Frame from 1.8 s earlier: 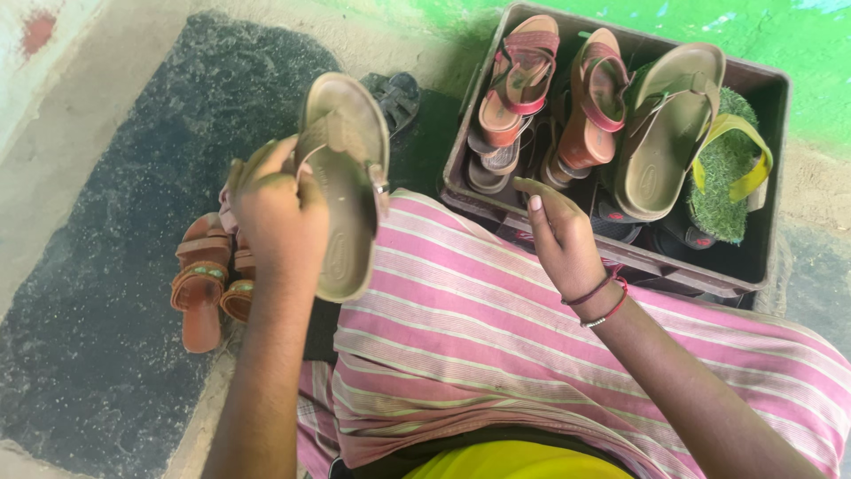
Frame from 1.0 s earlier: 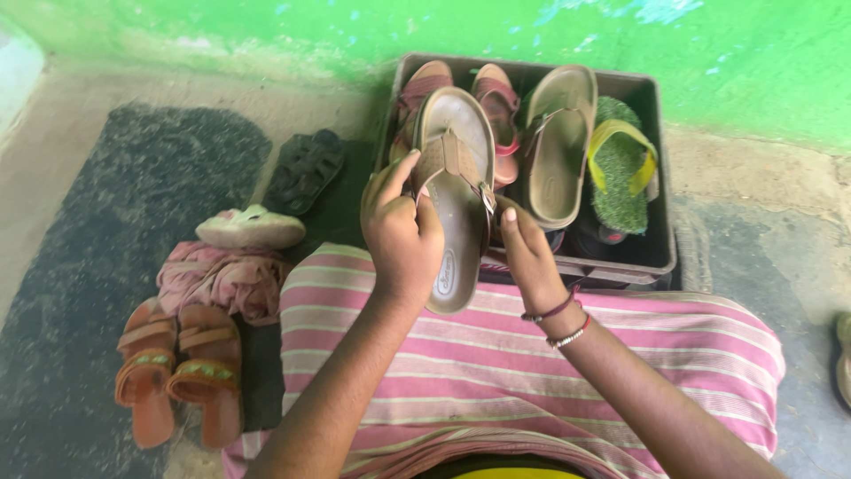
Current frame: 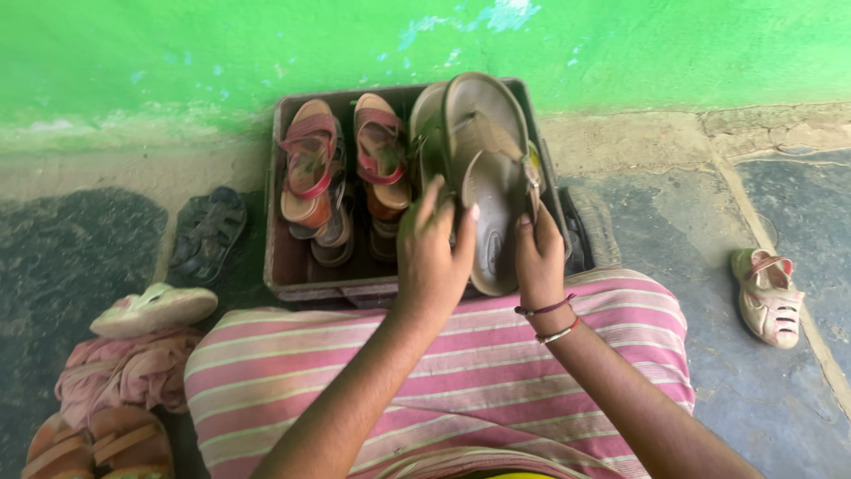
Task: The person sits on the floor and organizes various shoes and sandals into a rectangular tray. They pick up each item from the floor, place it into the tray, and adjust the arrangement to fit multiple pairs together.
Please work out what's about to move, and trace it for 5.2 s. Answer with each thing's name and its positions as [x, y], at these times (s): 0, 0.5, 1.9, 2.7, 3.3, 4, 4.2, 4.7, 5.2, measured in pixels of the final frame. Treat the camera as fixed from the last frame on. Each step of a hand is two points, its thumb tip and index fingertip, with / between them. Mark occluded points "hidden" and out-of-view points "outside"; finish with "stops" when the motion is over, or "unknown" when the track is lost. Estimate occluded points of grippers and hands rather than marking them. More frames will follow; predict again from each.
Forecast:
olive thong sandal with buckle: [491, 182] [521, 169] [514, 169] [512, 151] [511, 154] [522, 165] stops
left hand: [472, 210]/[456, 197] [455, 200]/[452, 163] [448, 205]/[437, 175] [447, 208]/[437, 178] [445, 212]/[434, 179] [452, 210]/[437, 181] [452, 209]/[438, 185] [450, 220]/[433, 185] [446, 221]/[433, 188]
right hand: [525, 216]/[530, 189] [556, 198]/[558, 183] [536, 189]/[541, 180] [494, 195]/[505, 167] [501, 190]/[503, 169] [458, 198]/[432, 166] [450, 203]/[429, 173] [441, 202]/[436, 166] [449, 214]/[437, 180]

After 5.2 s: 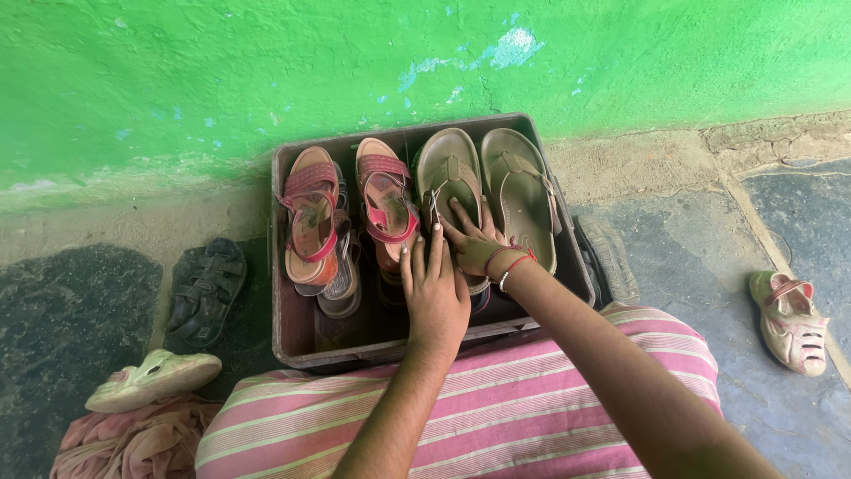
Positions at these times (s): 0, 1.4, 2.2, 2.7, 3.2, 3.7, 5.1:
left hand: [456, 273]/[440, 239] [438, 326]/[413, 288] [228, 393]/[175, 361] [167, 456]/[98, 433] outside outside outside
right hand: [454, 254]/[439, 220] [482, 292]/[468, 265] [413, 313]/[395, 288] [356, 346]/[336, 325] [309, 382]/[284, 362] [279, 406]/[259, 388] [282, 412]/[264, 399]

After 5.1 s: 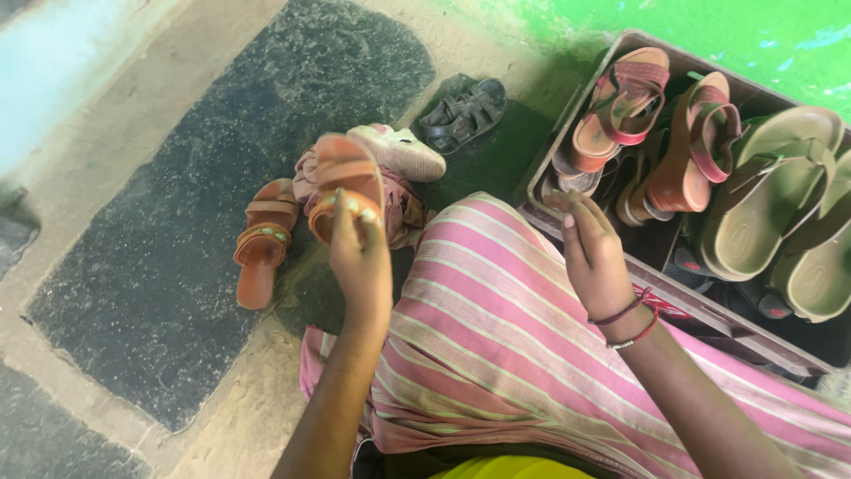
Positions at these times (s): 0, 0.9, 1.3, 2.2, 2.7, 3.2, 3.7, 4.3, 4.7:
orange heeled sandal: [346, 197] [573, 171] [651, 173] [762, 105] [724, 112] [703, 116] [697, 119] [725, 111] [727, 114]
left hand: [368, 217]/[341, 188] [655, 214]/[609, 154] [697, 231]/[688, 159] [737, 152]/[759, 99] [707, 141]/[714, 110] [684, 153]/[688, 119] [673, 164]/[681, 125] [704, 154]/[712, 114] [703, 154]/[714, 119]
right hand: [565, 217]/[552, 200] [578, 251]/[580, 224] [677, 226]/[652, 213] [758, 168]/[784, 143] [712, 165]/[771, 127] [699, 163]/[749, 115] [685, 173]/[727, 125] [709, 170]/[760, 134] [712, 172]/[765, 130]

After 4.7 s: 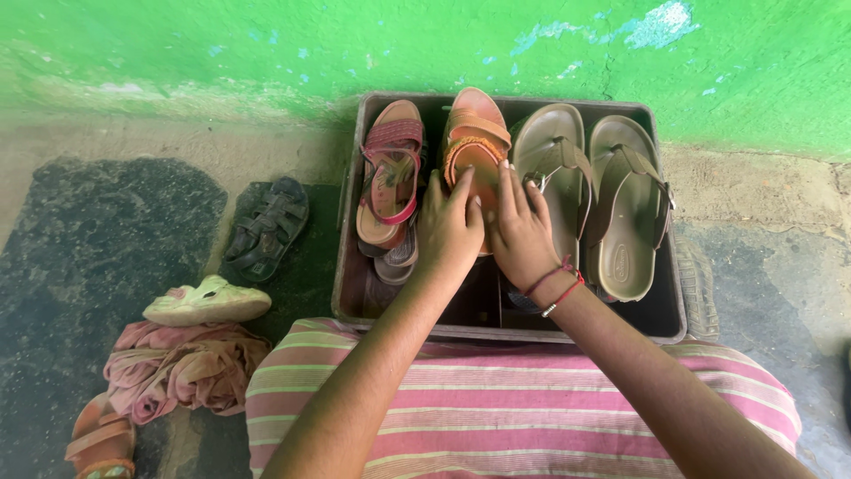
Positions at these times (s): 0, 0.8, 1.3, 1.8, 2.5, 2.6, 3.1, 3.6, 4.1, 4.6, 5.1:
orange heeled sandal: [476, 157] [474, 186] stops
orange heeled sandal: [102, 444] [102, 444] [102, 444] [102, 444] [102, 444] [102, 444] [102, 444] [102, 444] [102, 444] [102, 444] [132, 452]
left hand: [475, 201]/[468, 165] [462, 233]/[456, 183] [456, 255]/[445, 205] [450, 285]/[437, 231] [376, 315]/[349, 263] [361, 322]/[333, 271] [314, 355]/[278, 312] [265, 381]/[223, 346] [207, 413]/[161, 384] [151, 466]/[99, 449] outside
right hand: [491, 216]/[508, 165] [531, 218]/[525, 193] [542, 251]/[531, 218] [540, 275]/[533, 248] [508, 298]/[498, 271] [497, 301]/[487, 274] [452, 319]/[440, 293] [414, 343]/[399, 315] [380, 351]/[362, 325] [350, 369]/[331, 341] [337, 377]/[317, 356]

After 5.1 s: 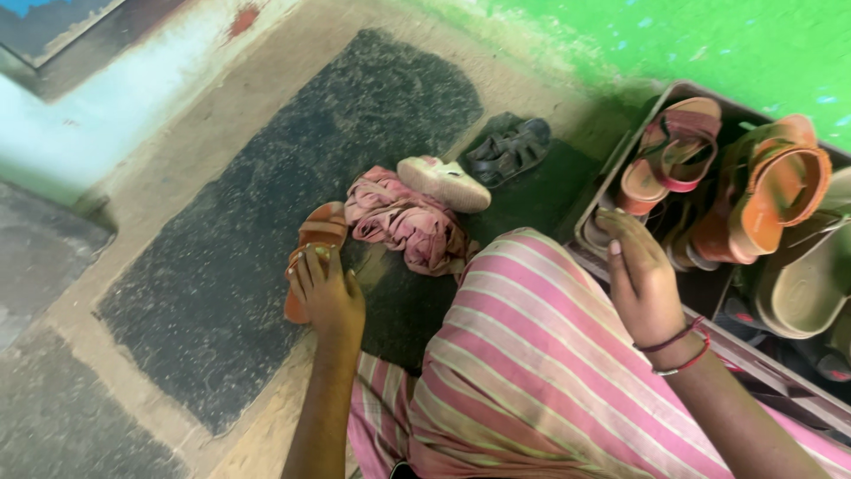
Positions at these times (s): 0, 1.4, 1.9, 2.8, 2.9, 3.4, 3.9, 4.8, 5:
orange heeled sandal: [315, 253] [317, 252] [358, 196] [628, 184] [655, 188] [693, 214] [729, 217] [737, 187] [729, 173]
left hand: [351, 273]/[331, 245] [339, 269]/[336, 249] [399, 228]/[389, 196] [654, 245]/[677, 196] [679, 253]/[706, 205] [707, 306]/[782, 225] [759, 285]/[815, 240] [730, 216]/[769, 158] [705, 198]/[753, 141]
right hand: [612, 242]/[602, 220] [612, 247]/[602, 227] [637, 248]/[627, 225] [703, 260]/[685, 241] [703, 257]/[679, 240] [691, 285]/[686, 245] [726, 268]/[709, 250] [738, 224]/[778, 194] [744, 203]/[812, 164]

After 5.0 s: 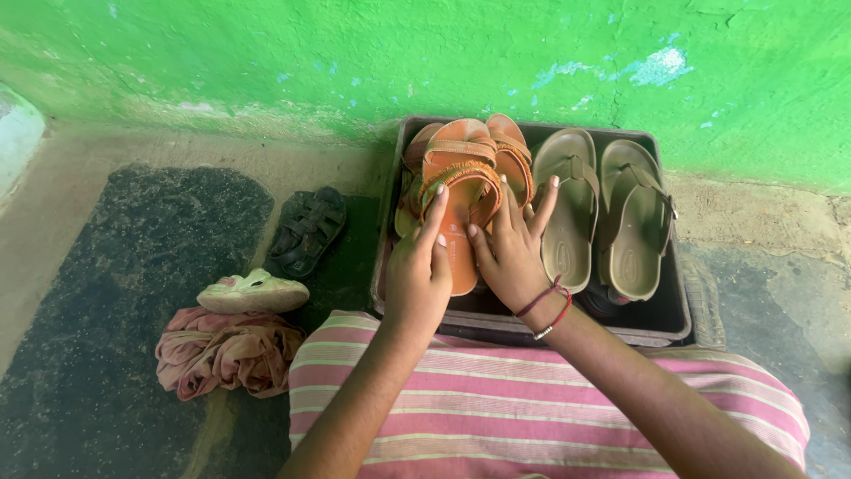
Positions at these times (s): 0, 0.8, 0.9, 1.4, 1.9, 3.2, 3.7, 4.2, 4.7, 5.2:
orange heeled sandal: [512, 162] [512, 162] [512, 162] [512, 162] [512, 162] [492, 164] [492, 168] [493, 164] [497, 172] [497, 172]
orange heeled sandal: [459, 200] [437, 180] [438, 182] [434, 176] [427, 169] stops
left hand: [440, 242]/[441, 187] [428, 214]/[431, 166] [428, 216]/[432, 166] [413, 198]/[417, 178] [407, 182]/[410, 167] [435, 193]/[431, 156] [434, 193]/[430, 169] [437, 197]/[432, 176] [459, 234]/[463, 203] [545, 294]/[568, 245]
right hand: [476, 226]/[497, 179] [463, 217]/[471, 162] [463, 221]/[471, 162] [468, 223]/[472, 162] [468, 226]/[468, 166] [463, 222]/[483, 179] [461, 229]/[481, 179] [459, 229]/[483, 178] [588, 269]/[583, 255] [595, 309]/[600, 317]

